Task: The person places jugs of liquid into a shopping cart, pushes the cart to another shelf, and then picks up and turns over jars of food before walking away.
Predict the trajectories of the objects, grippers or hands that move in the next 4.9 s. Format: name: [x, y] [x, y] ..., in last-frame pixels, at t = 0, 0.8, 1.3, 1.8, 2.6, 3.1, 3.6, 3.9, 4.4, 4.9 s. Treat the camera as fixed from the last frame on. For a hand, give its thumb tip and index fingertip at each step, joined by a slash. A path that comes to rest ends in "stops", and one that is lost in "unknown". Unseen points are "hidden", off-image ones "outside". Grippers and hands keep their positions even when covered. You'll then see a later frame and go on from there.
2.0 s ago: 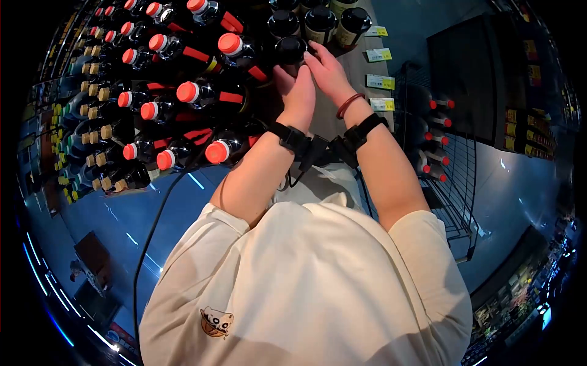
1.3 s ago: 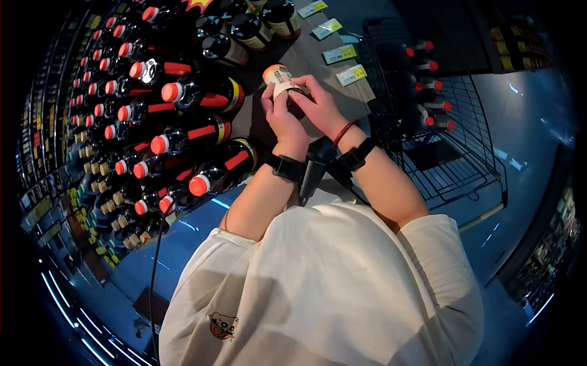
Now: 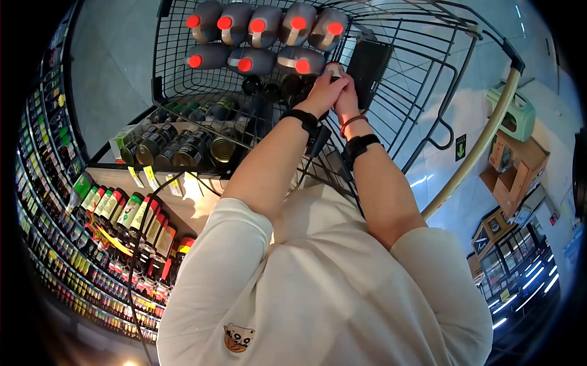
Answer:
dark bottle with cream and red label: [142, 222] [142, 222] [142, 222] [142, 222] [154, 228] [155, 145] [223, 95] [235, 89] [210, 100] hidden
left hand: [345, 76]/[336, 72] [230, 188]/[229, 167] [198, 267]/[194, 256] [160, 264]/[154, 256] [148, 253]/[145, 240] [140, 177]/[146, 158] [220, 86]/[217, 96] [192, 96]/[197, 94] [130, 224]/[130, 214] [154, 261]/[149, 249]
right hand: [332, 77]/[338, 70] [342, 71]/[342, 74] [285, 223]/[285, 205] [131, 250]/[128, 237] [145, 245]/[141, 241] [147, 164]/[138, 154] [212, 92]/[213, 90] [217, 93]/[220, 89] [184, 105]/[188, 99] [136, 253]/[140, 246]

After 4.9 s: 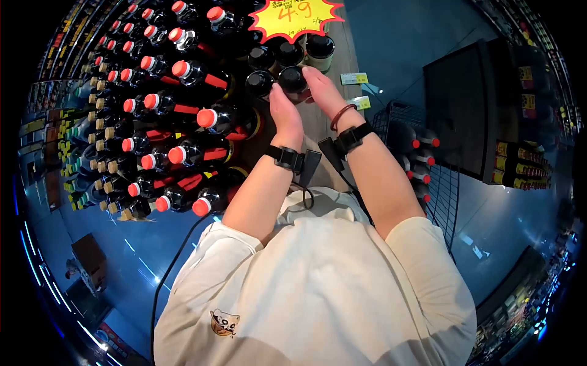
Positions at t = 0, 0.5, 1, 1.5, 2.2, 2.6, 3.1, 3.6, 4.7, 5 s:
dark bottle with cream and red label: [294, 83] [308, 109] [423, 133] [386, 139] [391, 139] hidden hidden hidden hidden hidden
dark bottle with white and orange label: [260, 84] [260, 84] [260, 84] [260, 84] [260, 84] [262, 86] [287, 108] [345, 112] hidden hidden
left hand: [272, 82]/[286, 78] [308, 104]/[308, 95] [433, 143]/[427, 129] [407, 139]/[397, 136] [384, 102]/[381, 93] [272, 85]/[246, 83] [281, 91]/[279, 89] [381, 118]/[359, 92] [401, 121]/[402, 106] [365, 122]/[364, 104]
right hand: [307, 67]/[301, 69] [320, 109]/[318, 102] [434, 146]/[436, 138] [399, 139]/[397, 137] [400, 129]/[397, 128] [305, 90]/[300, 78] [291, 96]/[287, 93] [369, 122]/[368, 102] [381, 121]/[381, 119] [383, 127]/[384, 124]

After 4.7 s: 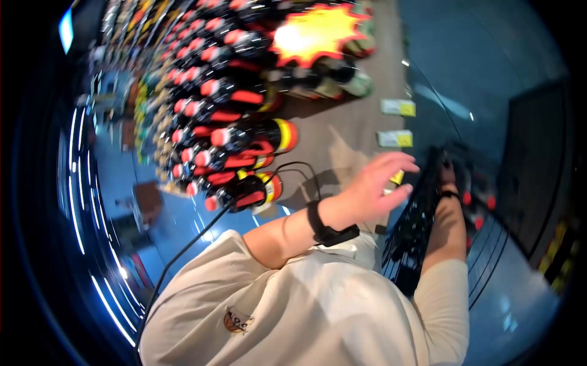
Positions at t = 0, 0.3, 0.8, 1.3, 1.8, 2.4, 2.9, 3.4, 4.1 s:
wire shopping cart: [445, 229] [445, 229] [417, 249] [368, 291] [355, 309] outside [378, 336] [374, 329] [392, 317]
left hand: [405, 188]/[414, 168] [322, 190]/[327, 169] [180, 257]/[175, 254] [170, 242]/[166, 242] [208, 266]/[207, 268] [263, 313]/[264, 317] [298, 340]/[299, 343] [294, 325]/[295, 326] [299, 325]/[301, 326]
right hand: [439, 157]/[442, 155] [437, 167]/[441, 162] [401, 229]/[411, 226] [357, 278]/[375, 275] [347, 298]/[358, 295] [358, 347]/[367, 348] [382, 347]/[396, 355] [380, 351]/[392, 361] [392, 347]/[403, 357]

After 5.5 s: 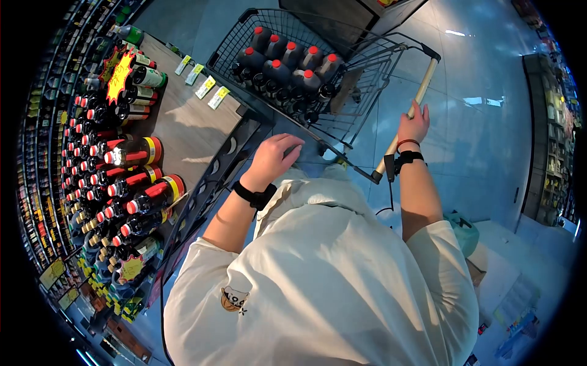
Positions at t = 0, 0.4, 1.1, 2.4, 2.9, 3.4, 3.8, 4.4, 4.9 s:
wire shopping cart: [307, 81] [327, 76] [323, 74] [346, 50] [346, 50] hidden hidden hidden hidden
left hand: [299, 148]/[301, 142] [340, 135]/[317, 127] [316, 143]/[306, 128] unknown
right hand: [405, 113]/[413, 100] [407, 107]/[409, 108] [403, 123]/[409, 117] unknown

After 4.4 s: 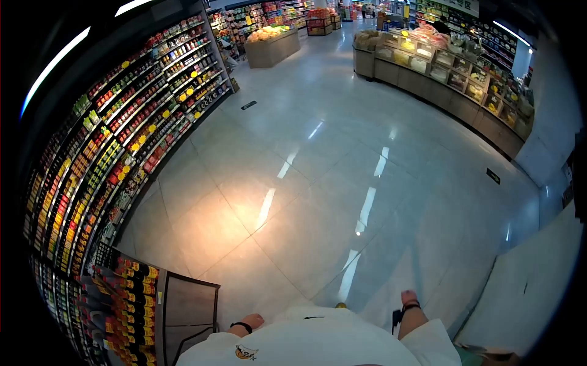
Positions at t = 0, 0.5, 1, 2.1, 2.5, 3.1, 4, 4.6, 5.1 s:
left hand: [263, 319]/[261, 319] [264, 253]/[263, 255] [269, 187]/[268, 189] [196, 98]/[195, 99] [181, 70]/[186, 68] [152, 84]/[155, 83] [151, 80]/[152, 79] [142, 86]/[144, 86] [138, 89]/[139, 87]
right hand: [400, 295]/[401, 296] [371, 249]/[375, 252] [361, 209]/[363, 214] [266, 140]/[268, 142] [243, 123]/[245, 124] [202, 119]/[205, 121] [183, 105]/[185, 106] [186, 109]/[189, 109] [172, 105]/[174, 106]

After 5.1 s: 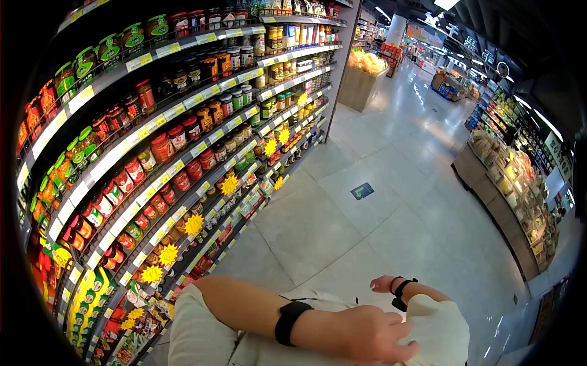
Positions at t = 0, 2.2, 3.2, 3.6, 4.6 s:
left hand: [385, 354]/[400, 346] outside outside outside/[354, 365] [331, 238]/[333, 228]

